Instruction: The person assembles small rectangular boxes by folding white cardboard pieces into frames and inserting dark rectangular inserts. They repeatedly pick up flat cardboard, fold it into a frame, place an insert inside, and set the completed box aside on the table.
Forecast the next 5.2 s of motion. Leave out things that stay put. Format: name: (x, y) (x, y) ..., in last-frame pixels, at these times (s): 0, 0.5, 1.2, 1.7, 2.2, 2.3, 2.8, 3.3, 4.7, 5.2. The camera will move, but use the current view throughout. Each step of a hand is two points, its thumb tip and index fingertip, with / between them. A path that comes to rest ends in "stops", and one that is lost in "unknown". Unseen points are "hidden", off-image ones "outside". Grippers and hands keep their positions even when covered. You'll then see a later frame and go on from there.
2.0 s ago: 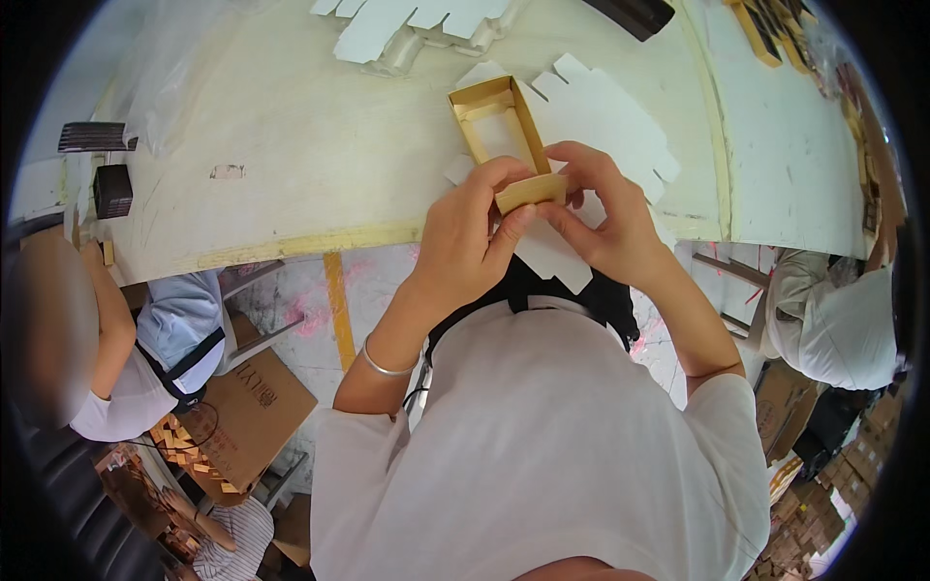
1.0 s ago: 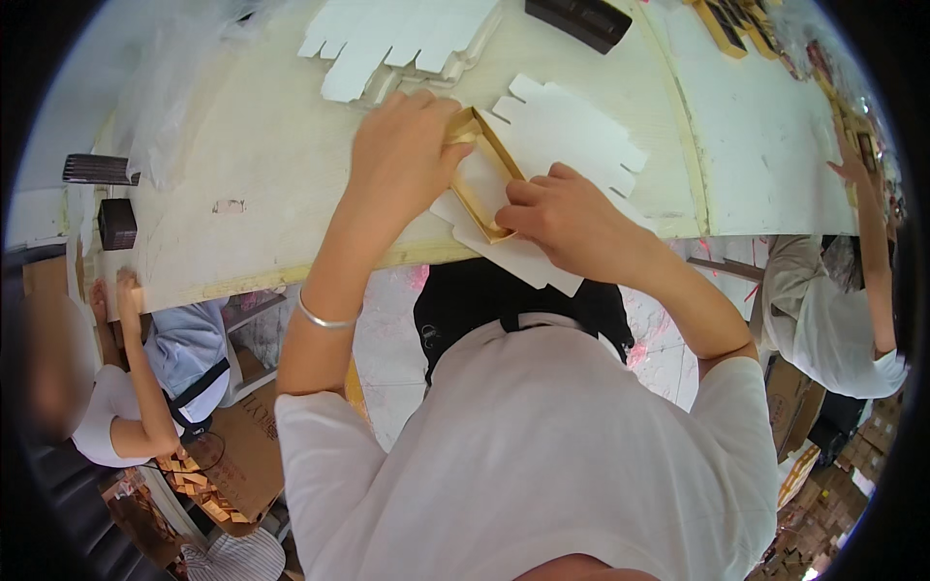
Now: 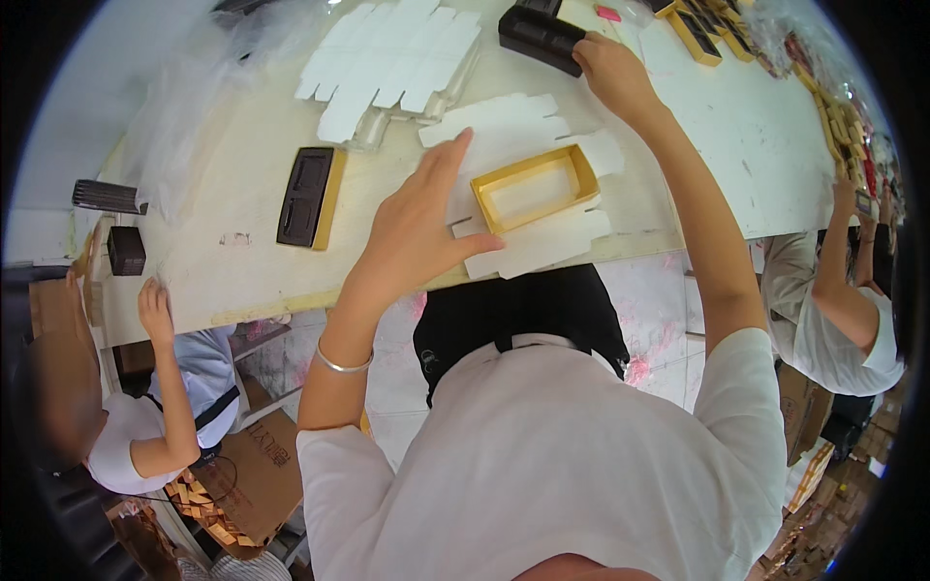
gold and white cardboard box: (535, 189) (523, 206) (536, 246) (533, 257) (524, 229) (526, 231) hidden hidden hidden hidden
dark plastic insert tray: (543, 39) (595, 168) (539, 217) (526, 218) (528, 220) (531, 220) (539, 224) (522, 223) hidden hidden
gold and white cardboard box blank: (509, 137) (509, 137) (509, 137) (509, 137) (509, 137) (509, 137) (509, 137) (509, 137) (510, 200) (518, 199)
left hand: (491, 238)/(469, 134) (499, 239)/(496, 167) (507, 253)/(520, 169) (524, 255)/(512, 170) (513, 223)/(510, 169) (513, 224)/(507, 168) (524, 240)/(539, 186) (496, 253)/(502, 188) (511, 294)/(503, 263) (514, 255)/(511, 232)
right hand: (575, 58)/(577, 50) (622, 135)/(627, 140) (617, 226)/(586, 209) (594, 241)/(564, 218) (568, 275)/(546, 221) (573, 266)/(550, 226) (548, 289)/(545, 232) (535, 261)/(527, 229) (574, 270)/(561, 248) (565, 254)/(555, 233)

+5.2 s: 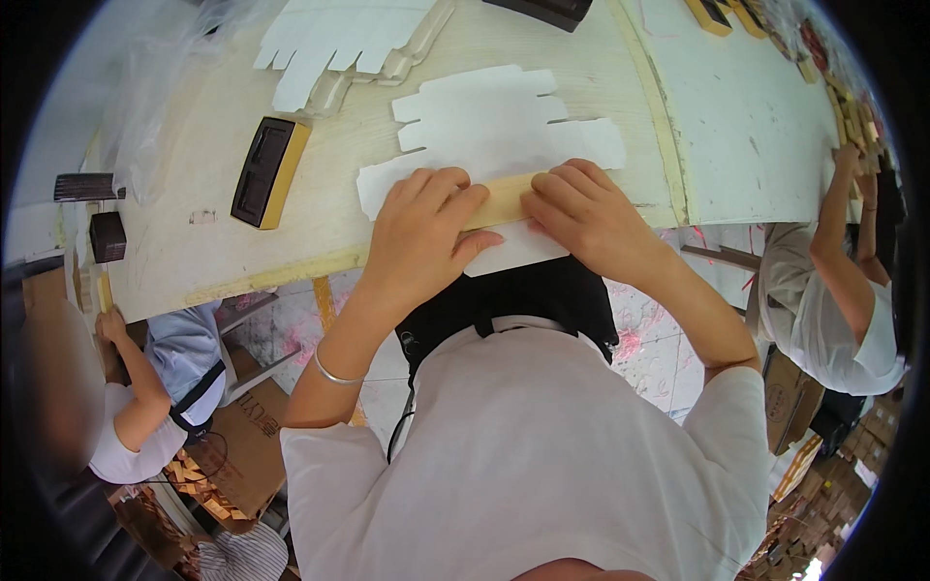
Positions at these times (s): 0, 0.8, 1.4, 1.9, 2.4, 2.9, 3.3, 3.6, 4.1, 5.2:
gold and white cardboard box blank: (491, 163) (489, 152) (490, 140) (511, 216) (510, 198) (502, 197) (499, 189) (522, 184) (505, 163) (493, 157)
left hand: (486, 225)/(482, 199) (470, 220)/(466, 197) (507, 272)/(473, 221) (487, 164)/(494, 145) (498, 167)/(509, 147) (490, 168)/(510, 155) (469, 181)/(484, 151) (487, 271)/(504, 223) (515, 234)/(515, 220) (506, 222)/(486, 210)
right hand: (544, 225)/(532, 202) (536, 206)/(527, 194) (557, 206)/(558, 198) (579, 283)/(564, 269) (516, 264)/(516, 241) (514, 223)/(512, 227) (513, 273)/(522, 251) (528, 245)/(551, 226) (536, 232)/(514, 204) (526, 222)/(529, 189)

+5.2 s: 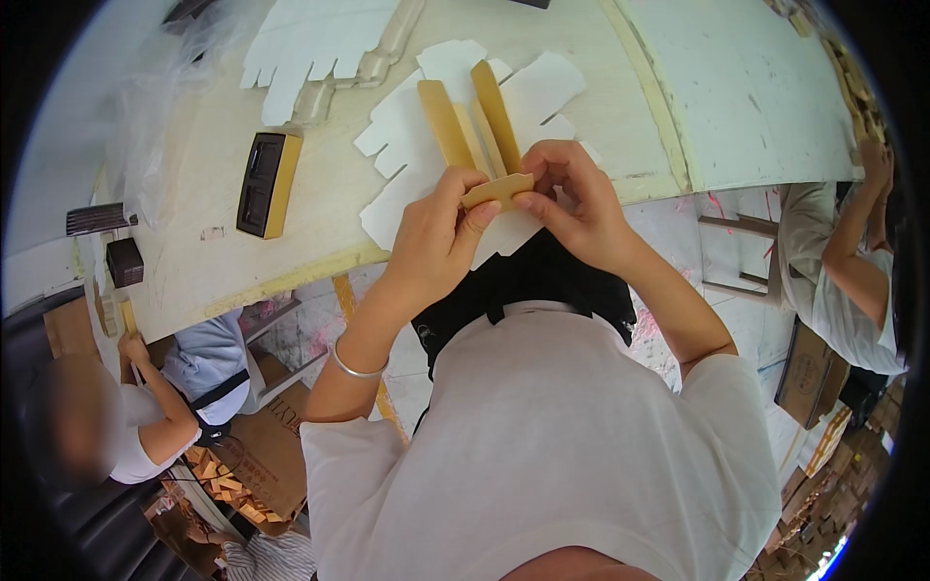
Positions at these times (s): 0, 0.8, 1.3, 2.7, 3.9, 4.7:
gold and white cardboard box blank: (478, 142) (469, 133) (471, 132) (479, 157) (471, 152) (476, 171)
left hand: (499, 206)/(480, 196) (489, 194)/(473, 157) (494, 207)/(484, 199) (492, 232)/(487, 209) (489, 209)/(479, 194) (448, 211)/(451, 111)
right hand: (520, 204)/(517, 170) (517, 206)/(501, 172) (527, 217)/(505, 204) (526, 225)/(535, 209) (514, 222)/(510, 210) (559, 180)/(537, 174)

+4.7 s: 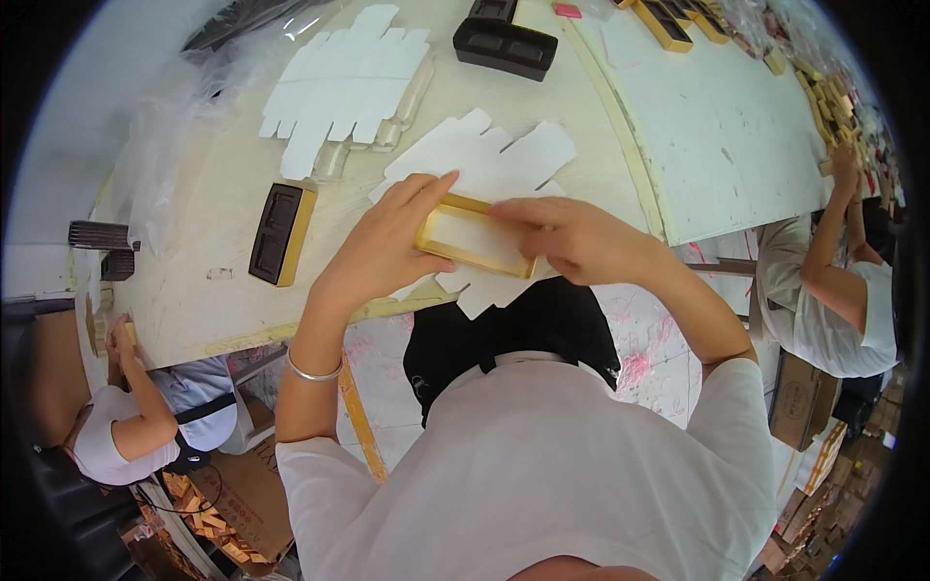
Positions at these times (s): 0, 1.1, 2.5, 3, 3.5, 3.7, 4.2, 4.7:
gold and white cardboard box blank: (477, 237) (458, 237) (489, 250) hidden hidden hidden hidden hidden
dark plastic insert tray: (504, 48) (526, 223) (492, 235) hidden hidden hidden hidden hidden
gold and white cardboard box blank: (480, 167) (480, 167) (480, 167) (467, 212) (494, 223) (493, 222) (492, 213) (493, 223)
left hand: (450, 272)/(457, 181) (472, 270)/(460, 189) (453, 271)/(455, 193) (480, 321)/(458, 241) (488, 322)/(474, 272) (482, 317)/(474, 271) (479, 287)/(472, 268) (493, 281)/(490, 250)
right hand: (549, 244)/(531, 240) (547, 184)/(544, 185) (535, 281)/(516, 229) (642, 127)/(637, 64) (544, 311)/(532, 275) (545, 311)/(535, 274) (544, 275)/(543, 258) (548, 261)/(540, 244)

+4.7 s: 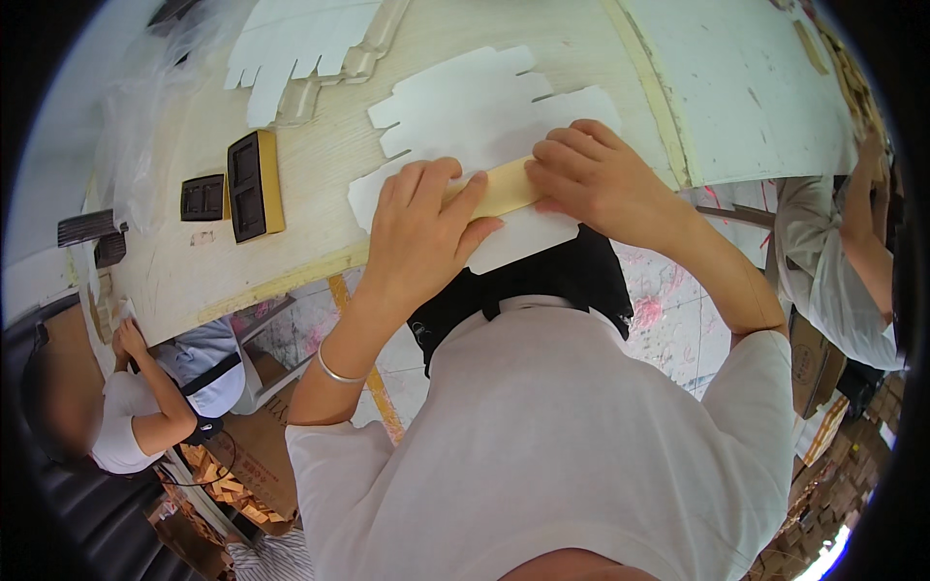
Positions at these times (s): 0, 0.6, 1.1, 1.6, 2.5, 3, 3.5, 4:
gold and white cardboard box blank: (487, 153) (471, 137) (487, 217) (482, 195) (467, 178) (499, 190) (502, 186) (489, 164)
left hand: (490, 219)/(485, 184) (481, 209)/(453, 175) (465, 183)/(461, 178) (497, 253)/(483, 226) (482, 231)/(465, 207) (453, 222)/(460, 145) (466, 244)/(477, 221) (512, 243)/(500, 227)
right hand: (552, 195)/(543, 175) (541, 147)/(539, 150) (574, 268)/(561, 248) (527, 212)/(528, 198) (512, 204)/(504, 198) (545, 193)/(531, 180) (567, 225)/(546, 210) (533, 232)/(536, 223)

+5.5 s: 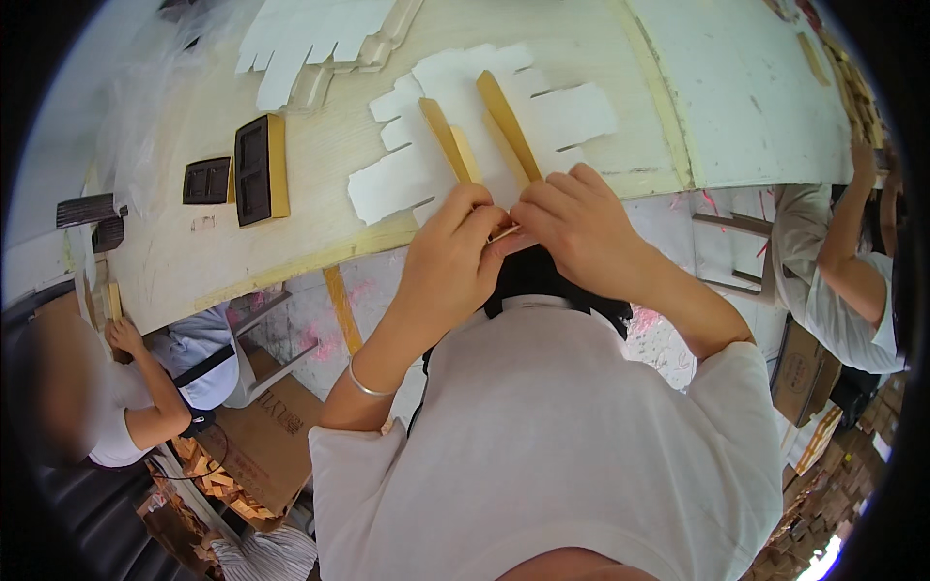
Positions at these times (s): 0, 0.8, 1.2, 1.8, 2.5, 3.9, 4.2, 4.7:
gold and white cardboard box blank: (487, 157) (492, 159) (506, 173) (474, 167) (472, 161) (467, 157) (478, 155) (493, 203)
dark plastic insert tray: outside outside outside outside outside outside (538, 11) (502, 165)
left hand: (509, 233)/(502, 222) (495, 234)/(495, 196) (504, 260)/(496, 217) (504, 233)/(496, 228) (476, 207)/(476, 182) (446, 211)/(422, 130) (458, 211)/(429, 117) (497, 215)/(468, 119)
right hand: (533, 231)/(528, 220) (548, 222)/(534, 195) (573, 226)/(554, 210) (582, 236)/(536, 199) (516, 228)/(514, 206) outside outside (533, 118)/(578, 122)

